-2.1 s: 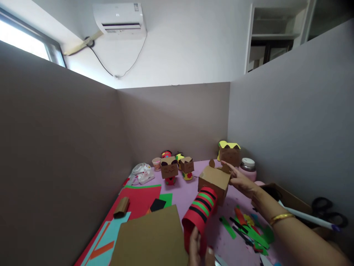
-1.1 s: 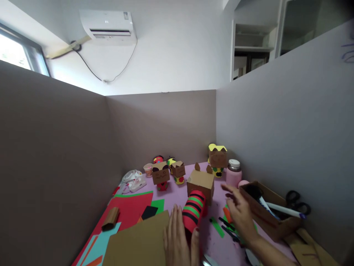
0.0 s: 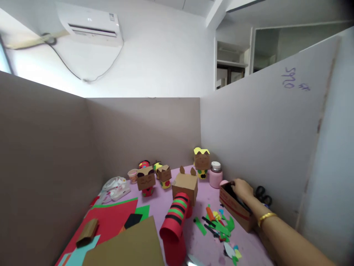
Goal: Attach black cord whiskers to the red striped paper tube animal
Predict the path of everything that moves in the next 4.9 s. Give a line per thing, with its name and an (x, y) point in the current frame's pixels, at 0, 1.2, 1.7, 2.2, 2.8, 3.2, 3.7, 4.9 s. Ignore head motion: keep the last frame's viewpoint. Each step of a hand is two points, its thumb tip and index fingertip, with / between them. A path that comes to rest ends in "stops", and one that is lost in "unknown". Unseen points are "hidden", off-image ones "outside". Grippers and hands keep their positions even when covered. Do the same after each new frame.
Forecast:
bundle of black cord: (232, 189) (247, 250) hidden hidden hidden hidden hidden hidden
left hand: (197, 177)/(195, 168) (200, 259)/(193, 234) unknown
right hand: (228, 180)/(228, 179) (243, 223)/(234, 227) outside unknown

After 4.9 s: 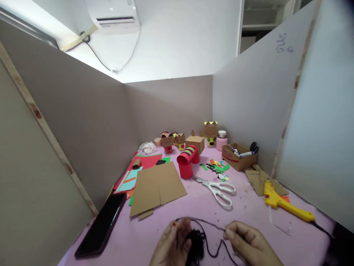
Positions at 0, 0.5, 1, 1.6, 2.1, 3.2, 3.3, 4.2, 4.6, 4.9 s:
bundle of black cord: (195, 245) (190, 246) (191, 251) outside outside outside outside (191, 264) (190, 265) (187, 256)
left hand: (178, 224)/(179, 224) (202, 244)/(192, 219) unknown
right hand: (225, 228)/(227, 244) (220, 240)/(223, 254) (233, 240)/(235, 255) (225, 247)/(210, 226) (206, 252)/(200, 257) (211, 257)/outside (214, 257)/outside outside (219, 265)/outside outside

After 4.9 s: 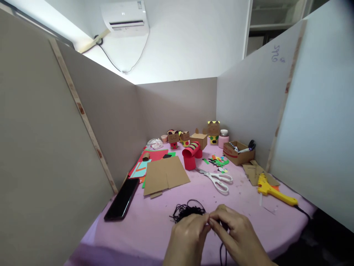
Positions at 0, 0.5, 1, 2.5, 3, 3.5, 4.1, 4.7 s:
bundle of black cord: (190, 212) (191, 212) (190, 212) (195, 218) (196, 215) (191, 213) stops
left hand: (211, 225)/(216, 222) (207, 220)/(210, 225) (207, 217)/(207, 217) (196, 211)/(197, 215) unknown

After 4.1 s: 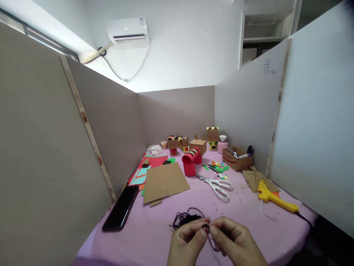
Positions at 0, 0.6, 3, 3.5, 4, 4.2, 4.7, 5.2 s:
bundle of black cord: (191, 220) (191, 221) (196, 226) (196, 227) (194, 225) (196, 226) (193, 227) (190, 226)
left hand: (207, 229)/(208, 228) (206, 230)/(206, 228) (192, 218)/(194, 217) (197, 222)/(200, 222) (197, 224)/(199, 225) (191, 220)/(194, 215) (183, 217)/(184, 216) (209, 244)/(212, 232)

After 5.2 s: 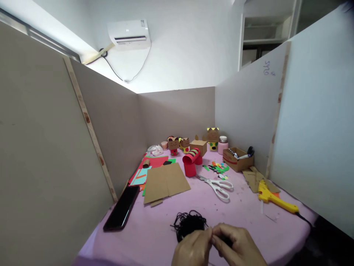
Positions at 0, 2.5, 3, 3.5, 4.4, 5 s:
left hand: (210, 243)/(214, 232) (202, 237)/(212, 231) (203, 226)/(207, 229) (199, 218)/(204, 224) (198, 220)/(201, 227) unknown

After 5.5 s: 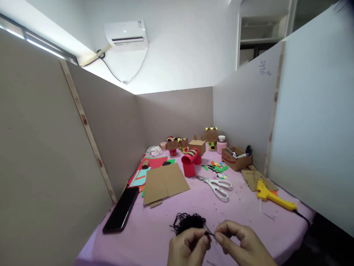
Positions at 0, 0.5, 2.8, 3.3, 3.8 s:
bundle of black cord: (190, 223) (190, 223) (190, 222) (196, 230) (196, 226)

